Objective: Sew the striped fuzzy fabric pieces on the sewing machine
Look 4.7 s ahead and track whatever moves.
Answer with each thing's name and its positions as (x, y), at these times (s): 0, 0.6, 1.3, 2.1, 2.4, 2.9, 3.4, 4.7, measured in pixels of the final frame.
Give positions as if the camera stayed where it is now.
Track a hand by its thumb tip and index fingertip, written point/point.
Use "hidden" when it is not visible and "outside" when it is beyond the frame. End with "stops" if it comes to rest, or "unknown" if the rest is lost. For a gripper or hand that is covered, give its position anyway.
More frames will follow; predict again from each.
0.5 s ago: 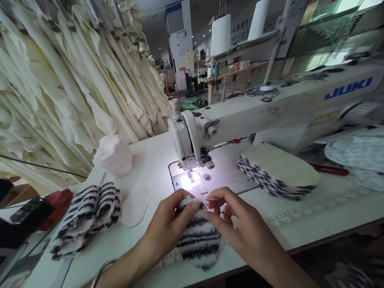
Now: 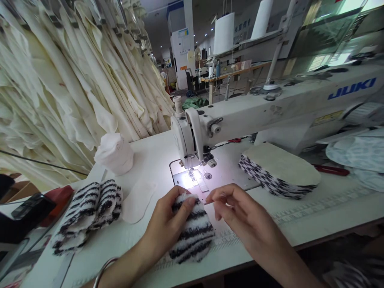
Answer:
black-and-white striped fuzzy fabric piece: (192, 229) (192, 228) (188, 225) (189, 219) (199, 226) (194, 224) (196, 204) (194, 197)
left hand: (195, 196)/(191, 205) (190, 196)/(187, 205) (187, 194)/(184, 204) (185, 190)/(183, 200) (193, 204)/(190, 207) (194, 189)/(190, 193) (190, 193)/(199, 182) (187, 188)/(195, 178)
right hand: (214, 199)/(212, 204) (220, 194)/(221, 209) (212, 197)/(212, 217) (206, 215)/(205, 205) (206, 221)/(209, 229) (201, 212)/(195, 195) (215, 209)/(200, 195) (206, 195)/(194, 182)

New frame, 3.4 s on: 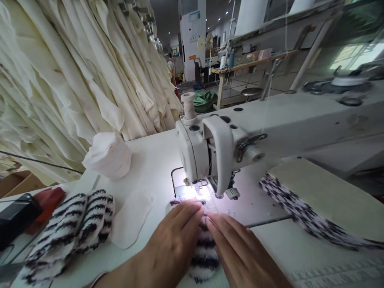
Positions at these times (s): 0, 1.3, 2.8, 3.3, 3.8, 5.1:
black-and-white striped fuzzy fabric piece: (203, 242) (200, 226) (193, 228) (194, 222) (195, 219) (184, 190)
left hand: (197, 227)/(209, 213) (191, 214)/(203, 202) (192, 254)/(193, 253) (186, 245)/(187, 250) (198, 252)/(209, 248) (190, 212)/(203, 206)
right hand: (229, 255)/(208, 227) (216, 228)/(201, 206) (236, 255)/(217, 261) (233, 270)/(207, 255) (243, 277)/(211, 245) (224, 219)/(198, 204)

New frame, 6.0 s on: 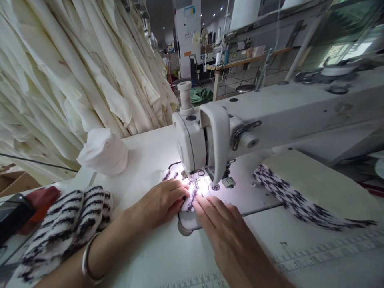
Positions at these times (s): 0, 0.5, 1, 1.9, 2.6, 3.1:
black-and-white striped fuzzy fabric piece: (185, 190) (185, 196) (187, 206) (193, 199) (190, 196) (179, 181)
left hand: (183, 198)/(193, 199) (179, 195)/(193, 195) (185, 206)/(190, 200) (199, 220)/(202, 213) (197, 232)/(209, 219) (192, 206)/(200, 196)
right hand: (217, 223)/(193, 205) (213, 222)/(192, 200) (218, 203)/(198, 198) (251, 223)/(212, 202) (237, 242)/(207, 215) (225, 210)/(200, 195)

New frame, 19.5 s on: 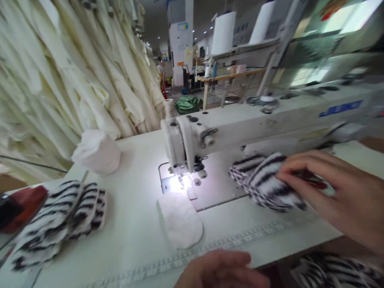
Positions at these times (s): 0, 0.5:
black-and-white striped fuzzy fabric piece: (273, 180) (180, 246)
right hand: (277, 174)/(277, 179) (194, 234)/(189, 229)

